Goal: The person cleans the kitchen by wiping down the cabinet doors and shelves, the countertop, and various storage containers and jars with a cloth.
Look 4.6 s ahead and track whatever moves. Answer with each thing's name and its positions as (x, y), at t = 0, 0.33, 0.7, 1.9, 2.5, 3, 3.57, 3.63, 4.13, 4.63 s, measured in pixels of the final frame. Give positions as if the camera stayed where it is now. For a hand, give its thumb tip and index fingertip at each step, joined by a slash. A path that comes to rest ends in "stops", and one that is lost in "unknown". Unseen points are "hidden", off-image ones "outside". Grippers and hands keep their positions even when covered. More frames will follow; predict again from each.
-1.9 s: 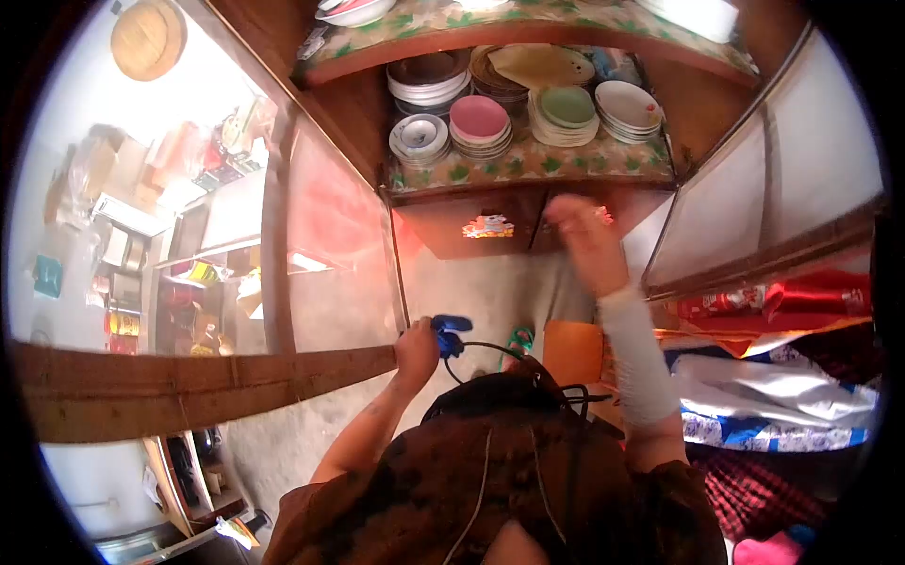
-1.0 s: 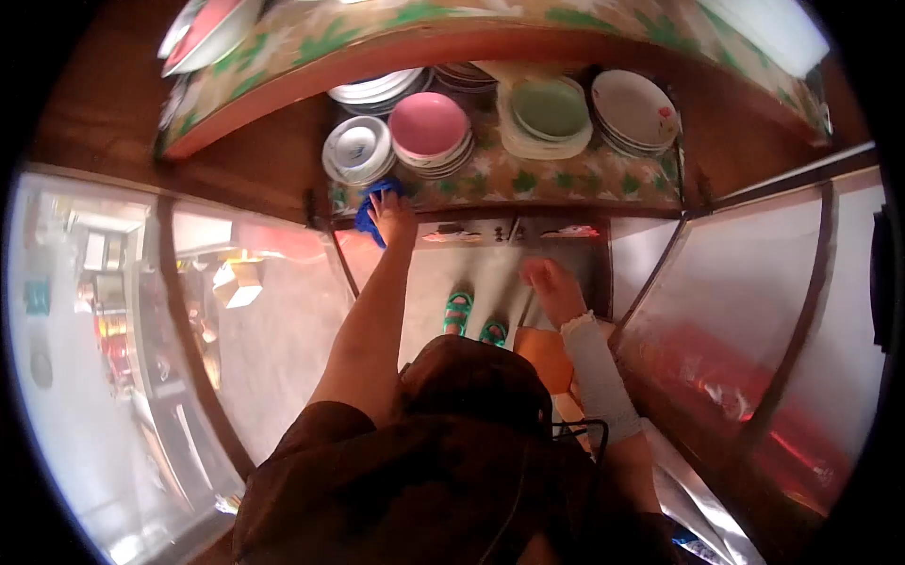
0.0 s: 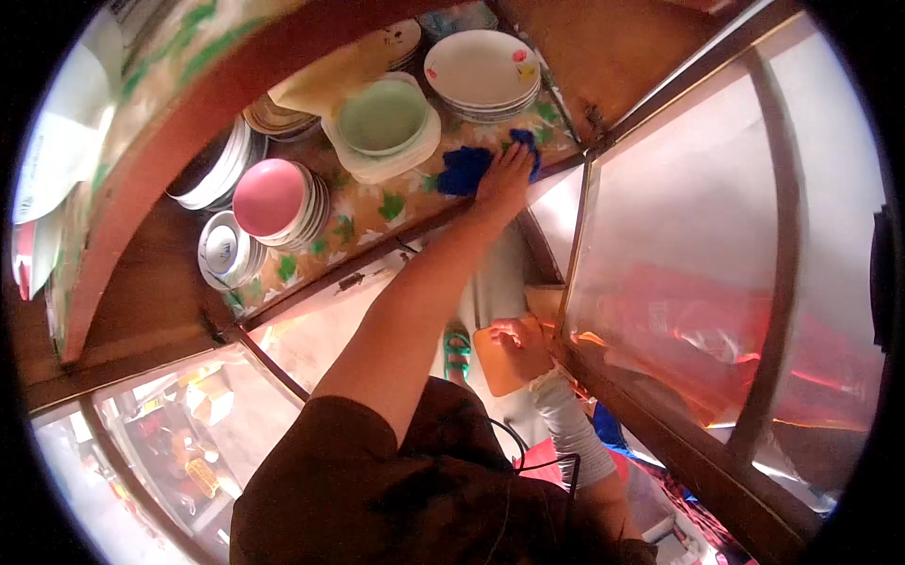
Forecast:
blue cleaning cloth: (481, 165) (429, 224) (444, 301) (456, 326) (449, 264) (466, 158) (483, 168) (465, 179) (359, 257) (266, 319)
left hand: (527, 181)/(529, 151) (448, 247)/(446, 224) (337, 152)/(326, 156) (177, 180)/(175, 182) (427, 232)/(414, 205) (478, 172)/(470, 148) (490, 191)/(492, 166) (475, 203)/(475, 178) (379, 280)/(368, 255) (276, 315)/(257, 305)
right hand: (497, 331)/(494, 323) (492, 312)/(483, 304) (465, 300)/(455, 286) (470, 318)/(452, 301) (454, 265)/(444, 249) (499, 334)/(483, 322) (527, 371)/(516, 361) (531, 376)/(521, 365) (560, 407)/(549, 395) (554, 421)/(543, 413)

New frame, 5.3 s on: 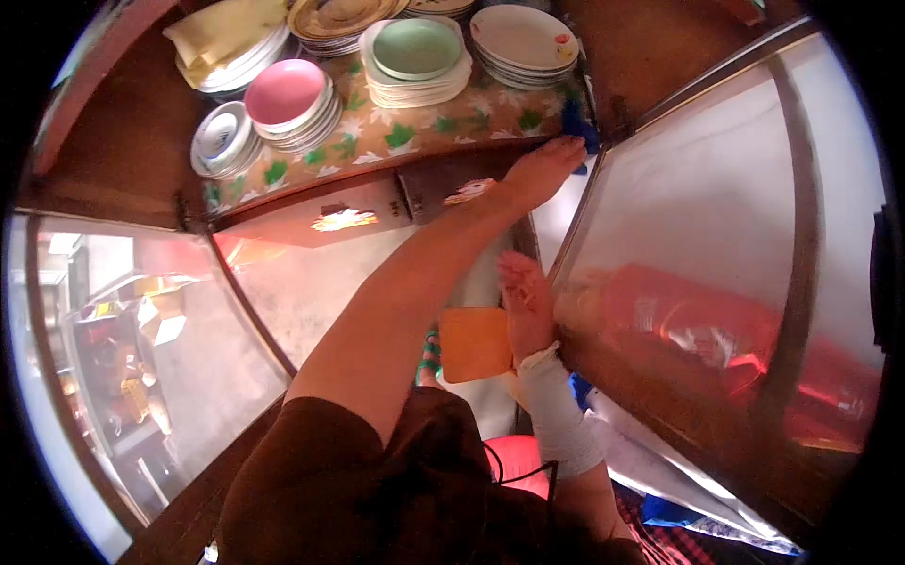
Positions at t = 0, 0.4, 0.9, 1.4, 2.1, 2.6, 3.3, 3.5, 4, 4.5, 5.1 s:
blue cleaning cloth: (575, 134) (480, 164) (339, 264) (429, 351) (442, 295) (510, 156) hidden outside (746, 20) (760, 29) hidden
wood-framed glass cabinet door: (64, 360) (64, 360) (64, 360) (64, 360) (97, 156) hidden hidden hidden hidden hidden hidden
wood-framed glass cabinet door: (806, 240) (806, 240) (806, 240) (806, 240) (702, 22) outside hidden hidden hidden hidden hidden
left hand: (556, 168)/(570, 143) (464, 190)/(473, 165) (348, 265)/(347, 250) (340, 439)/(346, 425) (349, 299)/(327, 269) (365, 171)/(369, 115) unknown
right hand: (509, 274)/(510, 253) (503, 279)/(500, 263) (455, 296)/(450, 285) (441, 336)/(447, 321) (443, 267)/(471, 215) (545, 122)/(578, 88) unknown

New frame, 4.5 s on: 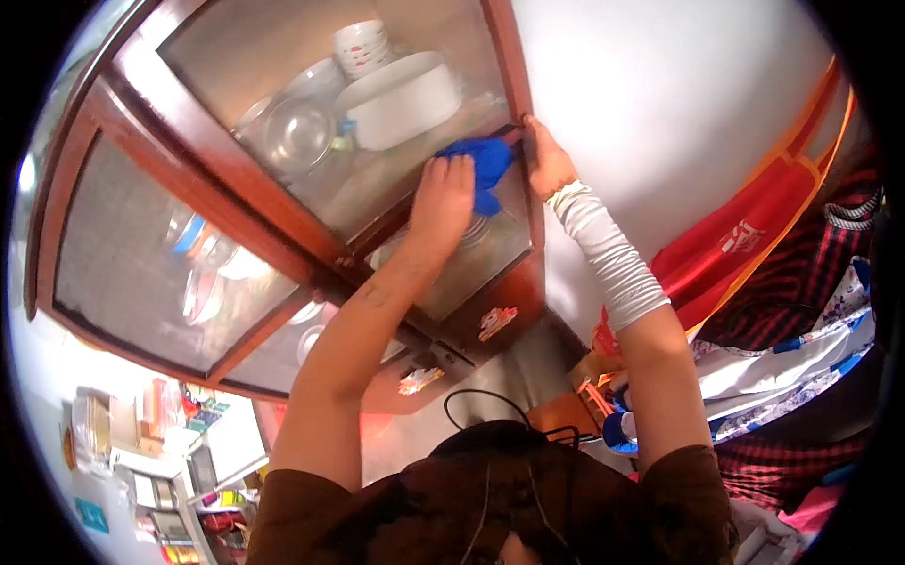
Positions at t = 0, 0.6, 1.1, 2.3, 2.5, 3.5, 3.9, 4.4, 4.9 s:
blue cleaning cloth: (478, 168) (219, 69) outside (505, 169) (527, 263) (452, 317) (398, 278) (412, 309) (378, 306)
left hand: (460, 185)/(466, 155) (197, 100)/(177, 30) outside (507, 185)/(519, 164) (518, 253)/(532, 242) (442, 331)/(444, 313) (389, 290)/(394, 265) (395, 314)/(400, 291) (362, 313)/(366, 285)
right hand: (541, 157)/(530, 113) (520, 158)/(510, 114) (510, 161)/(506, 117) (591, 274)/(591, 246) (567, 287)/(566, 272) (542, 337)/(534, 326) (532, 342)/(522, 331) (527, 369)/(519, 361) (502, 390)/(491, 380)

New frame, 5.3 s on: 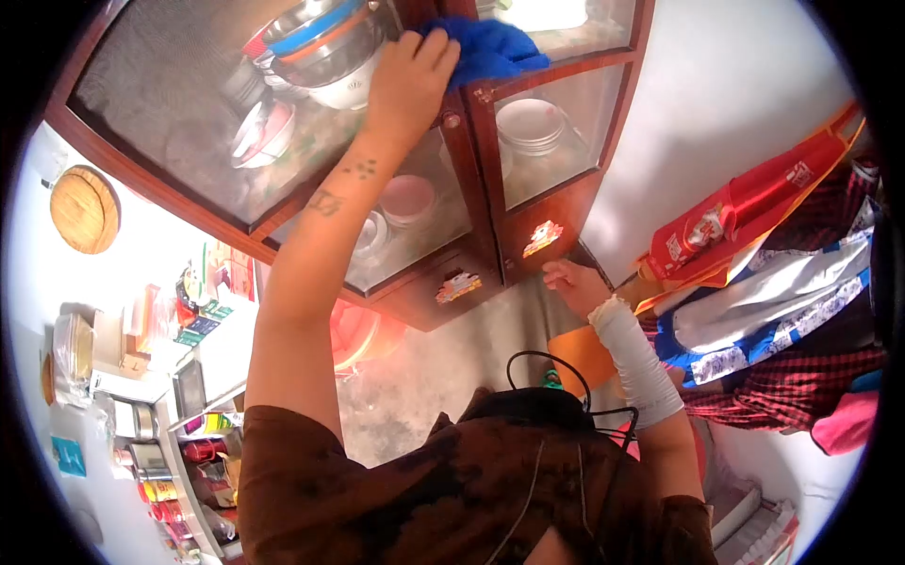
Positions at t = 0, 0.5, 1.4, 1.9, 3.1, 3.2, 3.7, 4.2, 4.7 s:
blue cleaning cloth: (481, 51) (456, 127) (315, 209) (484, 147) (504, 219) (487, 254) (390, 295) (435, 302) (417, 318)
left hand: (439, 71)/(455, 44) (447, 130)/(451, 107) (309, 214)/(306, 195) (479, 153)/(476, 127) (487, 235)/(478, 220) (472, 261)/(466, 250) (402, 294)/(372, 289) (447, 308)/(439, 287) (422, 319)/(401, 312)
right hand: (556, 280)/(548, 265) (579, 292)/(571, 277) (549, 289)/(543, 276) (601, 294)/(590, 282) (610, 286)/(599, 278) (604, 293)/(593, 285) (522, 252)/(526, 226) (514, 238)/(516, 217) (523, 234)/(514, 215)

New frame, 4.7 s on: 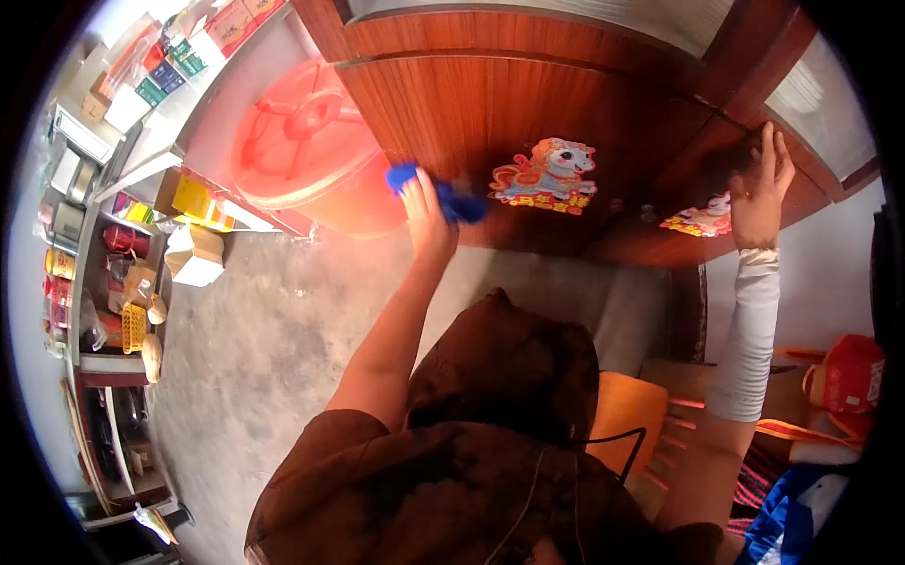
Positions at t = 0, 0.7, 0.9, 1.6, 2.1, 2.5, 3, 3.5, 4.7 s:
blue cleaning cloth: (436, 195) (445, 163) (579, 97) (703, 233) (794, 189) (779, 207) (575, 257) (598, 244) (640, 207)
left hand: (442, 205)/(415, 165) (490, 164)/(455, 126) (615, 147)/(645, 95) (681, 253)/(730, 234) (662, 124)/(703, 109) (663, 123)/(701, 106) (667, 125)/(693, 99) (663, 128)/(702, 110) (666, 137)/(711, 115)
right hand: (741, 172)/(766, 120) (747, 174)/(766, 121) (746, 181)/(770, 127) (709, 234)/(715, 210) (761, 175)/(795, 179) (771, 206)/(794, 202) (594, 243)/(593, 246) (593, 234)/(609, 236) (650, 200)/(659, 190)

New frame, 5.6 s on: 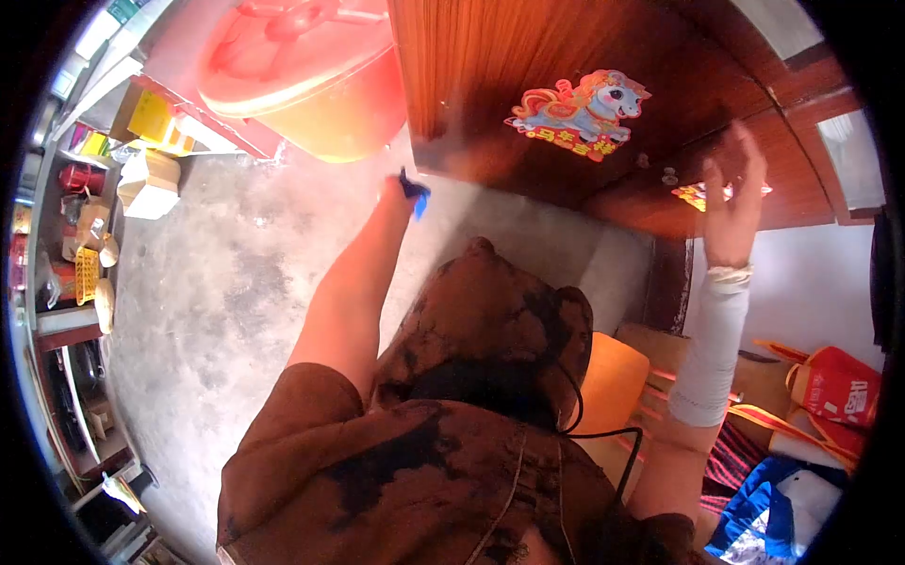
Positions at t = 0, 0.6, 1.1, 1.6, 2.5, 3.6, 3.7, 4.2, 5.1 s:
blue cleaning cloth: (414, 195) (440, 169) (361, 102) (248, 134) (358, 142) hidden hidden hidden (158, 5)
left hand: (403, 167)/(407, 164) (418, 143)/(423, 141) (322, 96)/(326, 86) (229, 126)/(228, 117) (396, 140)/(389, 132) unknown
right hand: (710, 155)/(726, 125) (709, 97)/(722, 89) (713, 102)/(721, 90) (714, 107)/(718, 89) (709, 106)/(714, 88) unknown

